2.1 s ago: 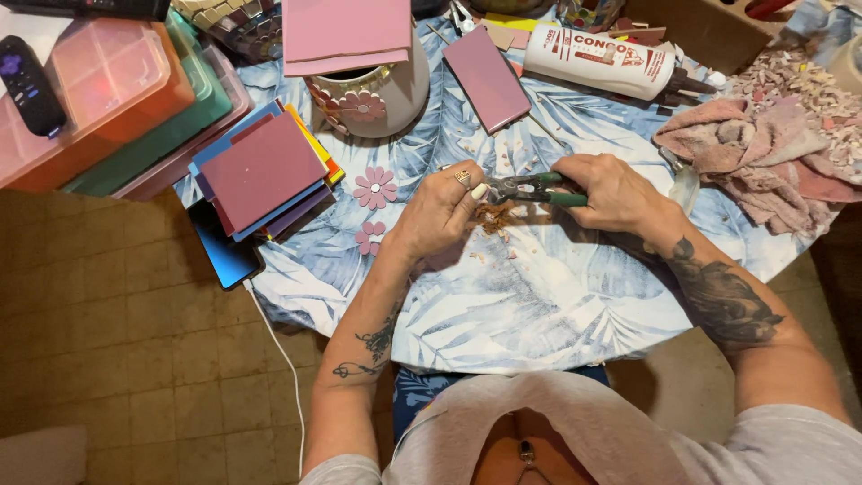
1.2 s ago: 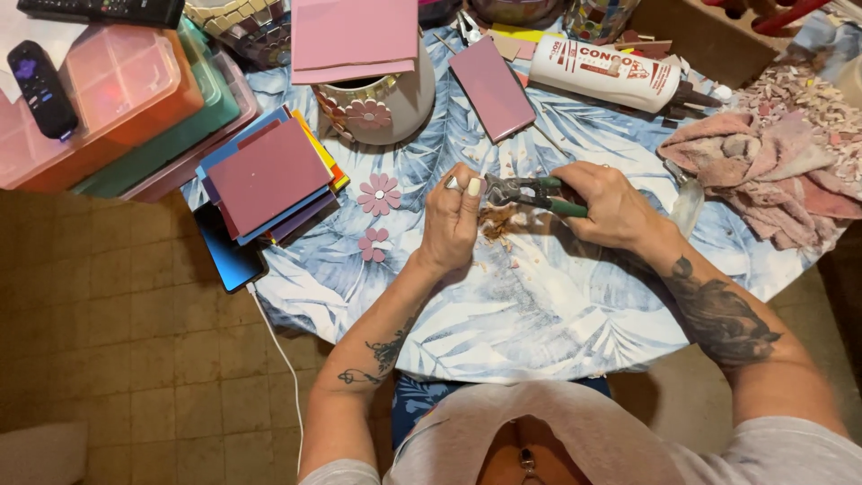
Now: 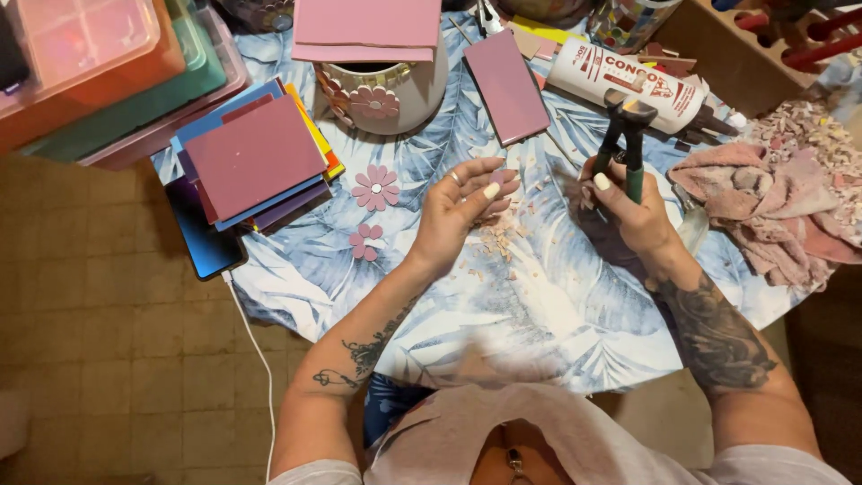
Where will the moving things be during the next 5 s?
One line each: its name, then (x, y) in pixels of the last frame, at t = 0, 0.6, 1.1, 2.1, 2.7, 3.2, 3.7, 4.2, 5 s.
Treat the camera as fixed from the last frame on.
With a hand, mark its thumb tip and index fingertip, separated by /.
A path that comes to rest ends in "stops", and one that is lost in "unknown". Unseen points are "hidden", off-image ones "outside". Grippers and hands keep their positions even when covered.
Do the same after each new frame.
green-handled tile nippers: (622, 145) (595, 176) (600, 190) stops
pink tile petal: (502, 179) (500, 180) (514, 198) (387, 241) (392, 241) (383, 241) stops
left hand: (493, 187)/(498, 161) (494, 194)/(503, 163) (497, 220)/(508, 190) (301, 264)/(308, 232) (291, 255)/(302, 235) (292, 253)/(304, 238) (325, 274)/(328, 261) (321, 272)/(327, 257) (303, 260)/(303, 239)
right hand: (595, 178)/(579, 176) (589, 205)/(615, 163) (569, 227)/(608, 177) (364, 243)/(366, 232) (372, 239)/(377, 228) (361, 237)/(367, 229) (360, 238)/(364, 225) (361, 230)/(355, 212) (362, 251)/(361, 247)

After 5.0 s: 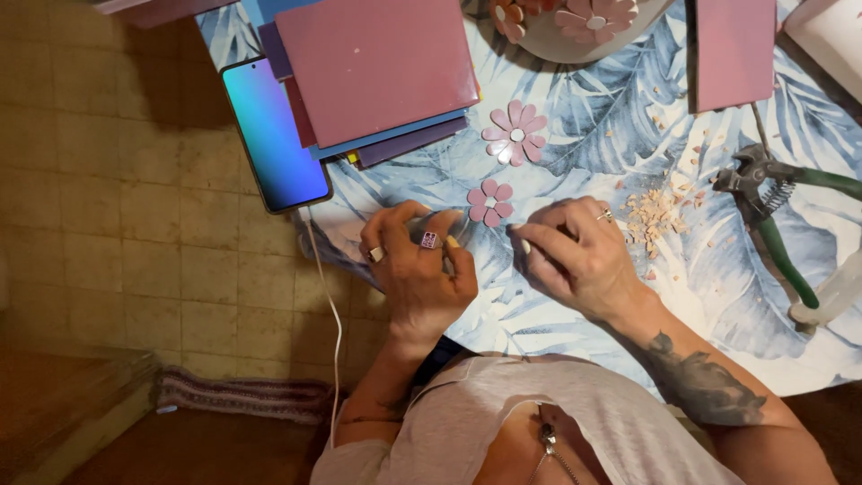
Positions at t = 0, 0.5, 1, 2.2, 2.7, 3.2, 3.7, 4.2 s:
clear plastic tub of tile scraps: hidden hidden hidden hidden hidden hidden (752, 382) (732, 360)
left hand: (447, 242)/(454, 216) (452, 336)/(430, 301) (473, 348)/(453, 292) outside unknown
right hand: (526, 245)/(520, 237) (533, 380)/(499, 328) (581, 342)/(595, 261) (711, 367)/(744, 328) (794, 454)/(790, 436) (761, 451)/(762, 436) (817, 430)/(838, 410) outside

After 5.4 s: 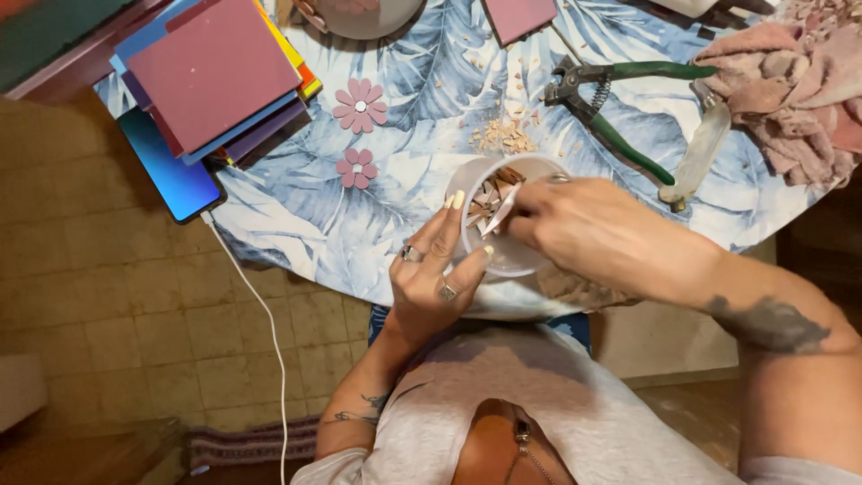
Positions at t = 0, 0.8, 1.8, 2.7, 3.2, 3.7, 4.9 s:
green-handled tile nippers: (612, 100) (612, 100) (612, 100) (612, 100) (612, 100) (612, 100) (691, 50)
clear plastic tub of tile scraps: (512, 216) (516, 218) (503, 208) outside outside hidden hidden
small white tile piece: hidden hidden (529, 207) (569, 243) (580, 244) (554, 204) (514, 155)
left hand: (490, 250)/(485, 254) (480, 251)/(485, 256) (466, 249)/(467, 250) outside unknown
right hand: (538, 237)/(534, 242) (484, 229)/(484, 229) (552, 205)/(529, 186) (589, 257)/(574, 227) (596, 255)/(582, 229) (566, 199)/(581, 161) (721, 95)/(716, 107)

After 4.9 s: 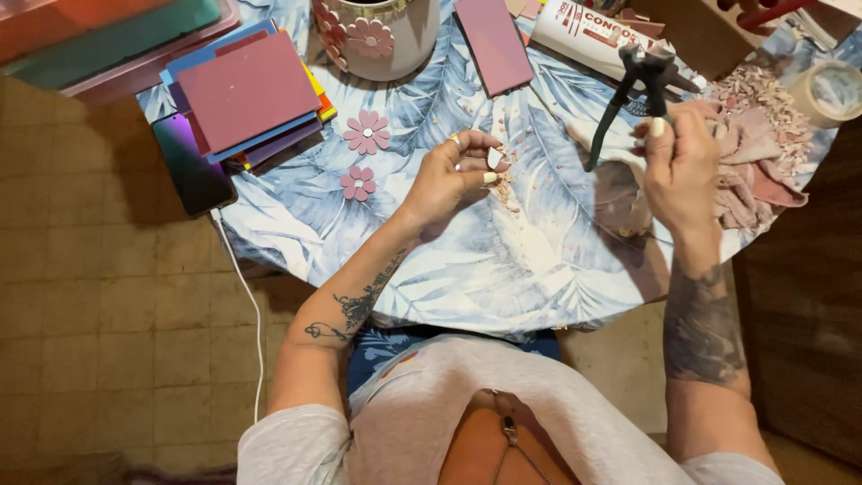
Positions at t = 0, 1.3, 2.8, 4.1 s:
green-handled tile nippers: (637, 101) (533, 144) (530, 150) (530, 155)
small white tile piece: (494, 159) (492, 115) (492, 132) (490, 135)
left hand: (500, 174)/(497, 150) (491, 122)/(491, 103) (482, 134)/(491, 120) (479, 136)/(485, 133)
right hand: (653, 122)/(652, 134) (557, 159)/(554, 127) (559, 170)/(551, 130) (559, 175)/(547, 131)

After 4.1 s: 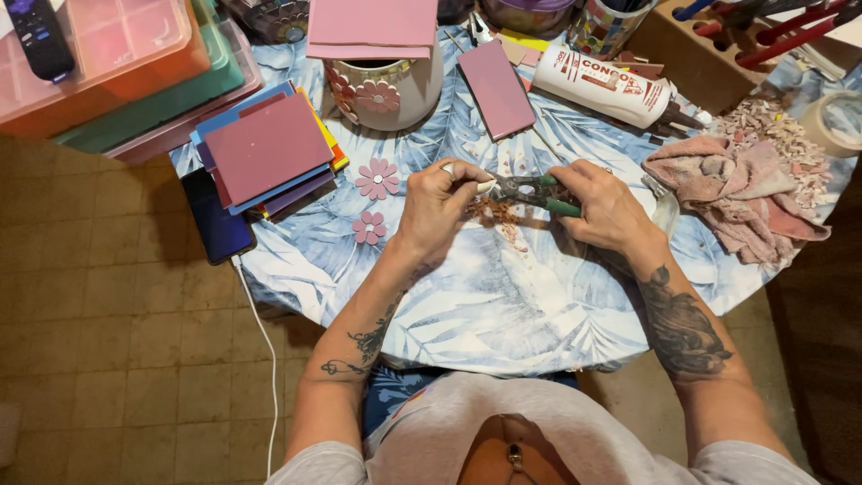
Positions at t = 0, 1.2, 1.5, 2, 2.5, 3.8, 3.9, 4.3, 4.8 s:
small white tile piece: (492, 182) (494, 181) (492, 180) (494, 182) (491, 185) (483, 202) (483, 203) (491, 189) (490, 188)
left hand: (480, 183)/(486, 180) (486, 181)/(489, 190) (483, 178)/(488, 191) (481, 179)/(486, 195) (481, 186)/(480, 201) (477, 197)/(475, 206) (479, 198)/(476, 207) (486, 188)/(488, 198) (485, 184)/(487, 197)
right hand: (564, 215)/(550, 173) (566, 213)/(550, 180) (560, 214)/(548, 181) (565, 213)/(555, 190) (560, 215)/(546, 183) (555, 225)/(541, 189) stops

